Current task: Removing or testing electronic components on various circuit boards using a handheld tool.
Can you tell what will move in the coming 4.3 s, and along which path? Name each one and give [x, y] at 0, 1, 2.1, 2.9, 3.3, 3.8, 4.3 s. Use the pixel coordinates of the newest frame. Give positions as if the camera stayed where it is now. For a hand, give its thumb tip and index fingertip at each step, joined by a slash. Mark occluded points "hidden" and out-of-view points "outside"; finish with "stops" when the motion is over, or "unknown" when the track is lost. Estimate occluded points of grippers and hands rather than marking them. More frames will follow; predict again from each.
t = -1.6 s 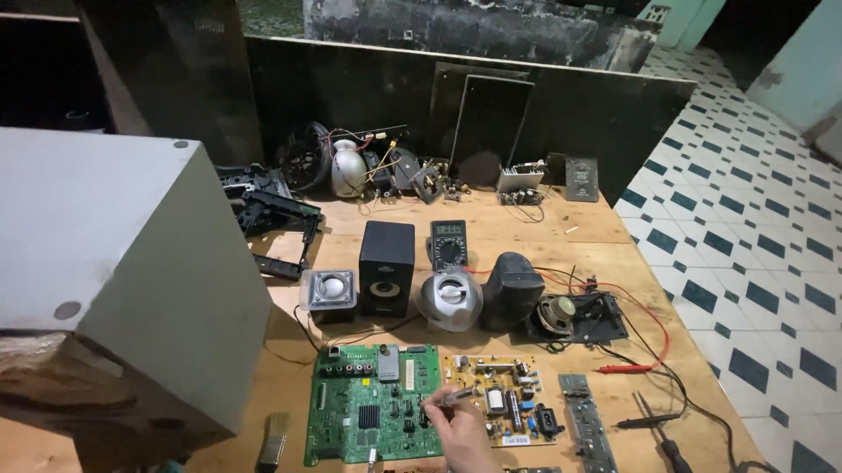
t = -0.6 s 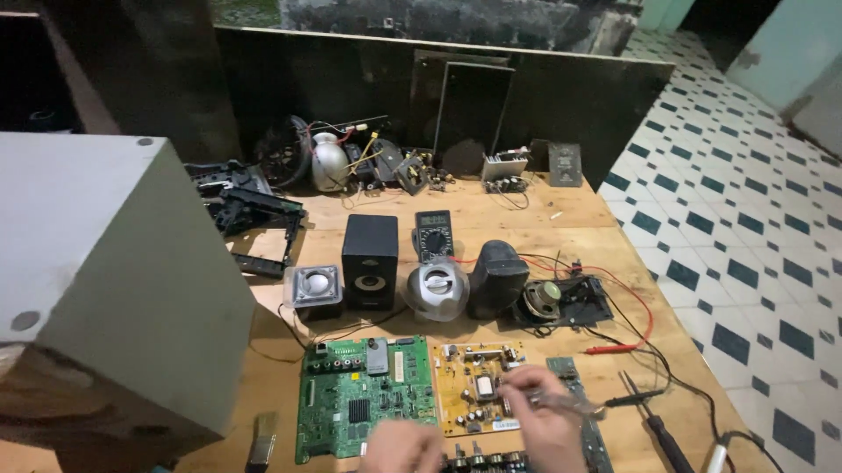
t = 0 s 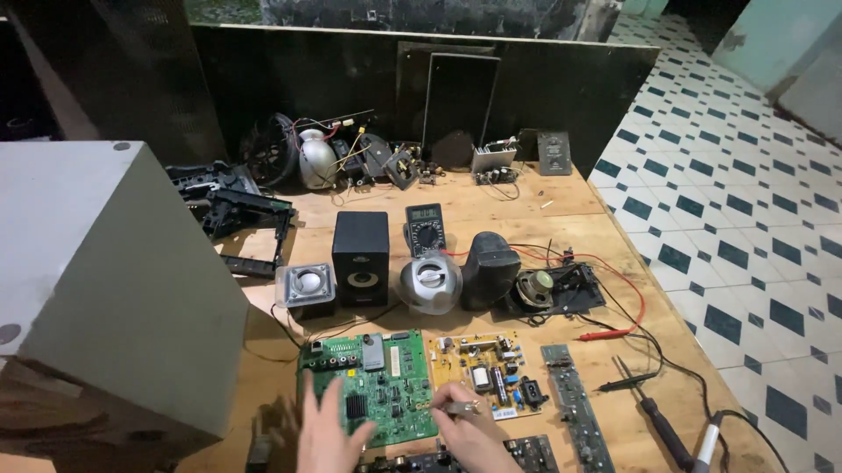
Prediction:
clear-handled tester screwdriver with brass cap: [454, 407] [447, 416] [417, 406] [388, 375] [374, 355] [370, 356] [379, 345]
left hand: [377, 422]/[344, 375] [356, 416]/[331, 378] [356, 428]/[331, 383] [355, 430]/[331, 388] [355, 427]/[330, 387] [353, 428]/[331, 386] [353, 438]/[338, 396]
right hand: [436, 408]/[437, 412] [423, 421]/[422, 422] [394, 412]/[393, 413] [377, 387]/[375, 392] [368, 371]/[369, 378] [357, 374]/[358, 377] [361, 360]/[360, 361]

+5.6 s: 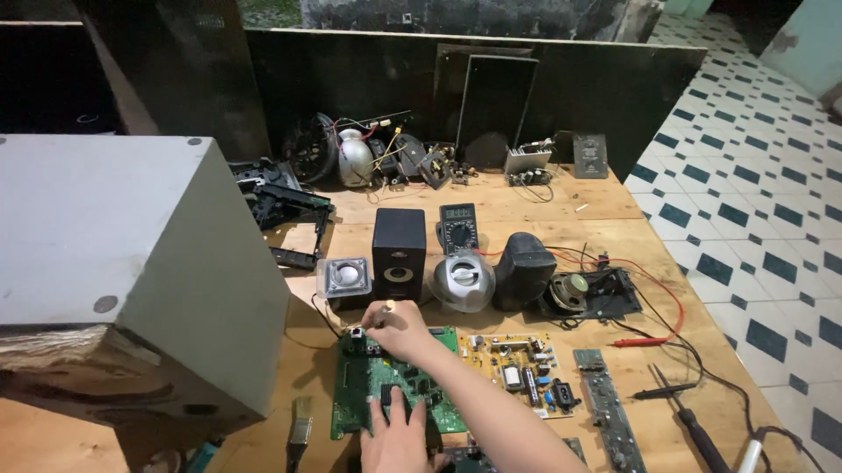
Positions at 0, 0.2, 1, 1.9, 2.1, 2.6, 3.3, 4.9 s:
clear-handled tester screwdriver with brass cap: [382, 315] [363, 319] [353, 354] [360, 376] [357, 375] [362, 369] [358, 375] [376, 389]
left hand: [451, 453]/[419, 407] [449, 455]/[420, 409] [427, 447]/[411, 421] [444, 460]/[438, 470] [445, 463]/outside [447, 467]/[439, 472] [442, 468]/outside unknown
right hand: [365, 331]/[362, 333] [360, 338]/[357, 335] [360, 365]/[357, 373] [352, 397]/[352, 394] [350, 399]/[348, 400] [355, 389]/[356, 390] [350, 402]/[356, 398] [363, 402]/[368, 401]

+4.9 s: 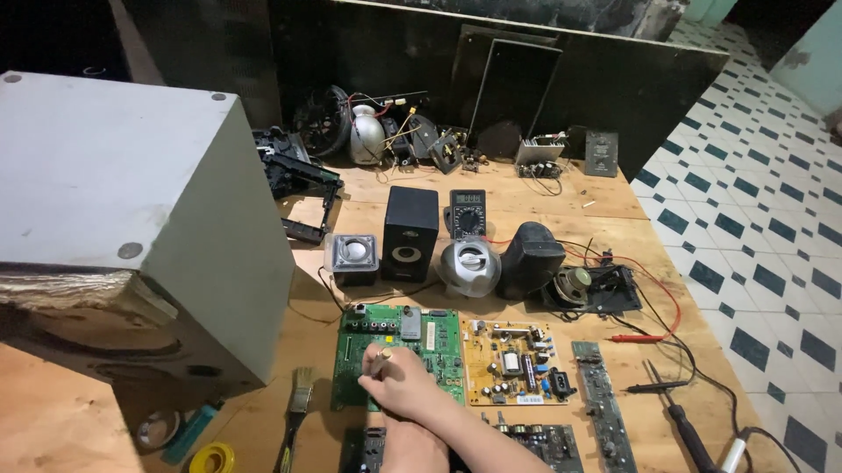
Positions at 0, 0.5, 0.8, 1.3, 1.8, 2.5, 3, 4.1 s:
clear-handled tester screwdriver with brass cap: [378, 365] [383, 370] [385, 374] [409, 367] [404, 367] [384, 370] [404, 366] [393, 389]
right hand: [364, 377]/[370, 377] [362, 385]/[367, 383] [368, 384]/[369, 384] [395, 382]/[394, 383] [388, 384]/[390, 385] [384, 380]/[382, 389] [395, 380]/[397, 382] [385, 398]/[382, 403]

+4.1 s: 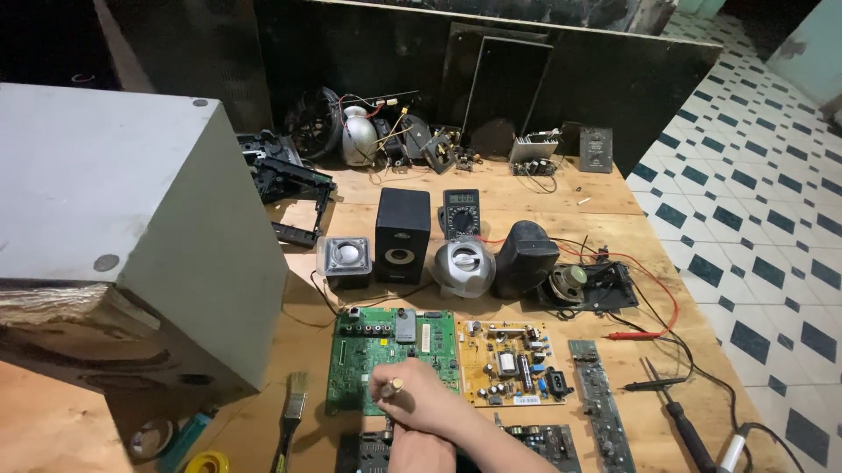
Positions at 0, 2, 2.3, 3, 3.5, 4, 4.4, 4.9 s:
clear-handled tester screwdriver with brass cap: [389, 389] [347, 389] [346, 388] [375, 364] [425, 375] [413, 376] [417, 374] [426, 377]
right hand: [381, 398]/[378, 403] [356, 406]/[353, 405] [355, 400]/[357, 404] [370, 385]/[368, 387] [407, 392]/[412, 397] stops

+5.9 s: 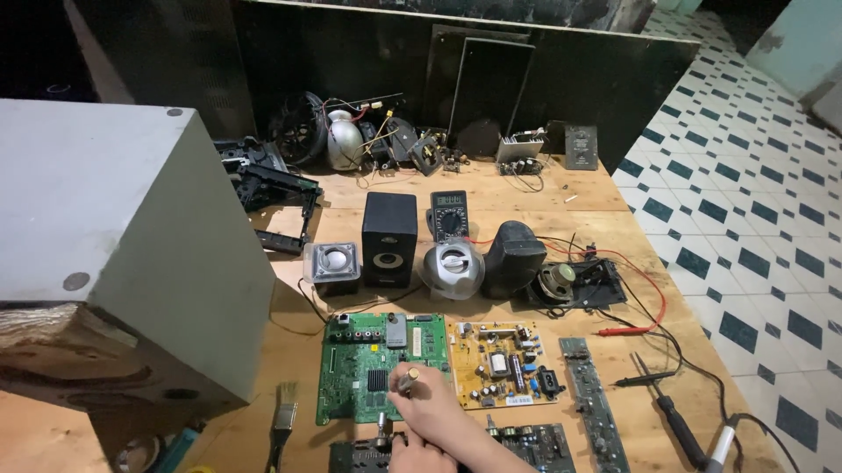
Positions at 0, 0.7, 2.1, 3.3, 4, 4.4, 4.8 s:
clear-handled tester screwdriver with brass cap: [407, 381] [407, 384] [430, 371] [427, 376] [438, 381] [445, 384] [442, 392]
left hand: [451, 472]/[443, 459] outside/[447, 462] [455, 457]/[450, 448] [457, 462]/[455, 435] [458, 451]/[454, 439] [459, 453]/[453, 438] [457, 455]/[451, 426]
right hand: [388, 394]/[395, 396] [390, 403]/[393, 406] [411, 384]/[417, 385] [408, 391]/[419, 395] [414, 401]/[420, 398] [421, 397]/[427, 398] [418, 404]/[426, 404]

